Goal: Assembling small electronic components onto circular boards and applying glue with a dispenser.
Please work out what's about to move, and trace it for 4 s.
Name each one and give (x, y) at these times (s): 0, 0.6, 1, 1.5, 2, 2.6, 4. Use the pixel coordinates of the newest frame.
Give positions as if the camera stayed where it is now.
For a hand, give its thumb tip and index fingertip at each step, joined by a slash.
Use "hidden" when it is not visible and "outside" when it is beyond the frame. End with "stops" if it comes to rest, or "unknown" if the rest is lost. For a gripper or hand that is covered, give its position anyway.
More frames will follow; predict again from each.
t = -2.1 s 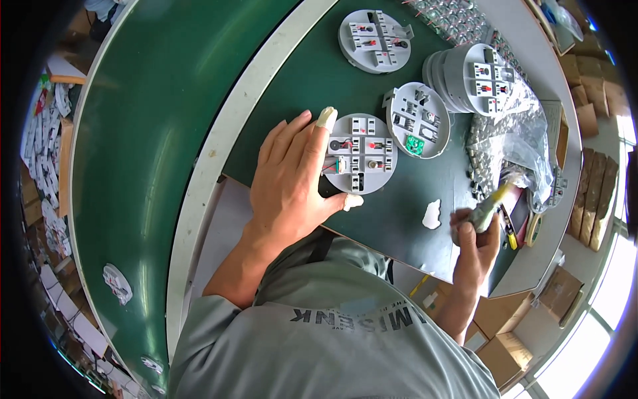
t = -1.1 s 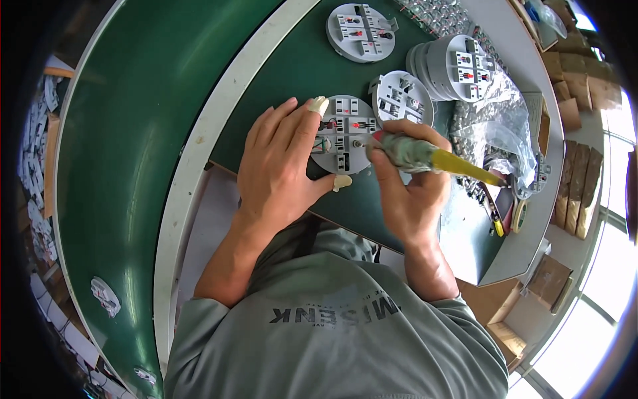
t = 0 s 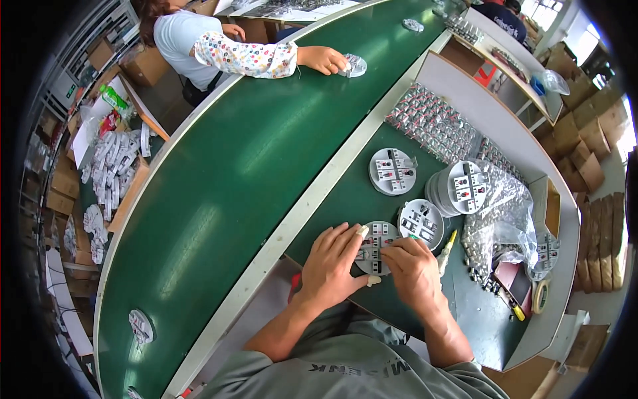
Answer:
round grey plastic board: (377, 248) (380, 241) (381, 258) (374, 276) (369, 294) (371, 234) (372, 236)
left hand: (371, 276)/(361, 228) (366, 279)/(354, 228) (353, 308)/(358, 266) (346, 310)/(358, 299) (365, 301)/(375, 289) (333, 228)/(341, 222) (330, 238)/(338, 229)
right hand: (389, 260)/(385, 250) (388, 267)/(384, 254) (506, 259)/(507, 251) (499, 224)/(498, 217) (507, 218)/(507, 208) (504, 220)/(505, 211) (514, 215)/(515, 211)

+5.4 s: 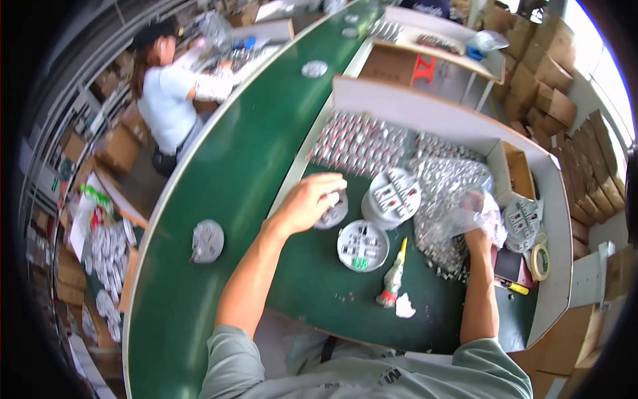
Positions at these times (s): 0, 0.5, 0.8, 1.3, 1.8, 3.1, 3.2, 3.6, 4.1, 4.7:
round grey plastic board: (332, 207) (306, 229) (308, 275) (315, 273) (315, 275) (315, 273) (314, 269) stops
small metal component with wires: hidden hidden hidden hidden hidden (388, 143) (380, 184) (311, 289) (316, 273) (316, 273)
left hand: (329, 196)/(335, 180) (285, 226)/(287, 216) (288, 284)/(283, 270) (332, 298)/(300, 256) (327, 299)/(298, 262) (334, 302)/(294, 252) (330, 297)/(291, 244) (328, 298)/(292, 248) (327, 296)/(297, 248) (329, 297)/(303, 249)
right hand: (467, 203)/(472, 193) (462, 206)/(465, 198) (464, 208)/(463, 200) (462, 275)/(463, 267) (330, 285)/(321, 277) (387, 150)/(385, 137) (377, 195)/(375, 180) (320, 287)/(313, 283) (322, 277)/(315, 267) (341, 278)/(335, 267)

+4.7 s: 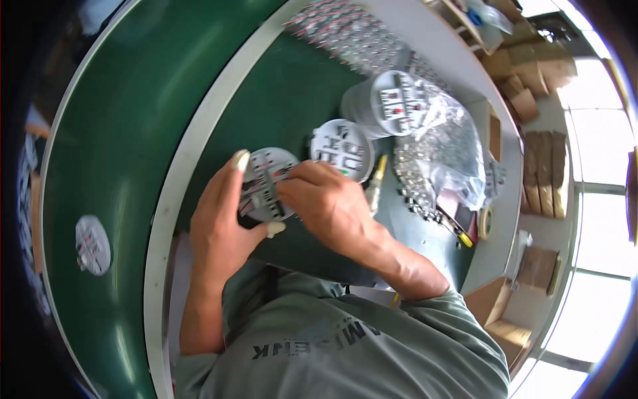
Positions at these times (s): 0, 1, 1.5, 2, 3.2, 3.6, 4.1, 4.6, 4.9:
glue dispenser with yellow tip: (375, 188) (326, 201) (367, 172) (326, 178) (375, 202) stops
round grey plastic board: (269, 184) (278, 168) (285, 167) (285, 162) (279, 159) (285, 162) (284, 158) (291, 163) (291, 163)
left hand: (278, 224)/(253, 154) (279, 209)/(252, 148) (278, 204)/(261, 145) (280, 201)/(268, 144) (274, 199)/(262, 150) (278, 196)/(262, 144) (267, 197)/(251, 138) (280, 201)/(265, 118) (294, 231)/(288, 186)
right hand: (301, 201)/(296, 184) (297, 210)/(315, 178) (326, 186)/(346, 157) (301, 180)/(317, 155) (291, 172)/(291, 167) (300, 173)/(300, 169) (323, 194)/(320, 180) (444, 146)/(444, 140) (441, 132)/(441, 126)

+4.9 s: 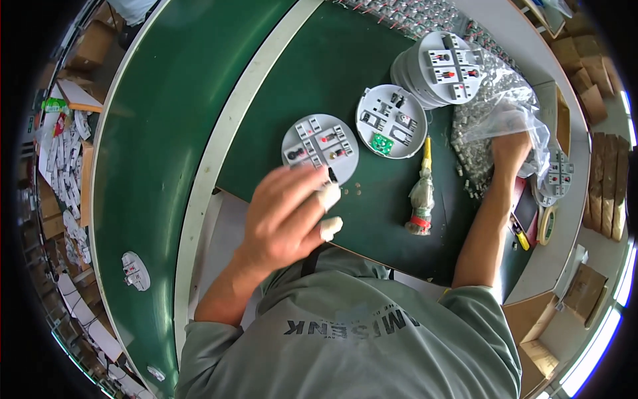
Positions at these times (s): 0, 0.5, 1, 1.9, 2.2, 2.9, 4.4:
round grey plastic board: (320, 151) (326, 156) (326, 194) (315, 155) (318, 157) (318, 159) (147, 129)
left hand: (331, 223)/(321, 175) (343, 225)/(317, 154) (310, 232)/(315, 195) (290, 134)/(293, 161) (293, 138)/(301, 154) (286, 143)/(294, 159) (190, 129)/(169, 116)
right hand: (502, 113)/(502, 107) (511, 109)/(515, 107) (517, 112)/(521, 109) (510, 115)/(514, 107) (512, 117)/(516, 108) (510, 112)/(515, 107) (507, 115)/(511, 109)

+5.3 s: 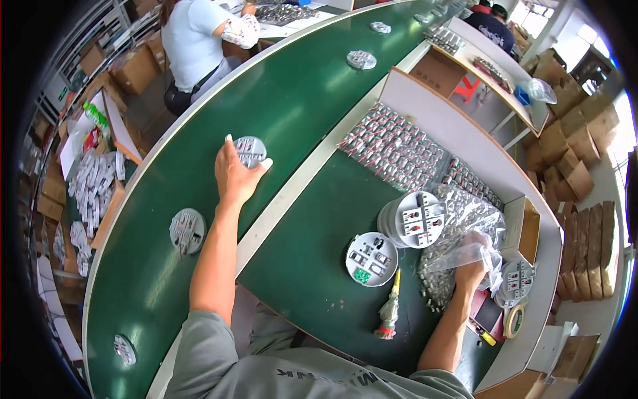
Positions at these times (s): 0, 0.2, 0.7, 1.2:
round grey plastic board: (248, 152) (256, 147) (335, 90) (333, 57)
left hand: (267, 163)/(227, 135) (274, 157)/(235, 129) (342, 102)/(322, 72) (358, 89)/(351, 76)
right hand: (466, 239)/(472, 235) (465, 242)/(471, 238) (461, 249)/(466, 245) (460, 250)/(463, 246)

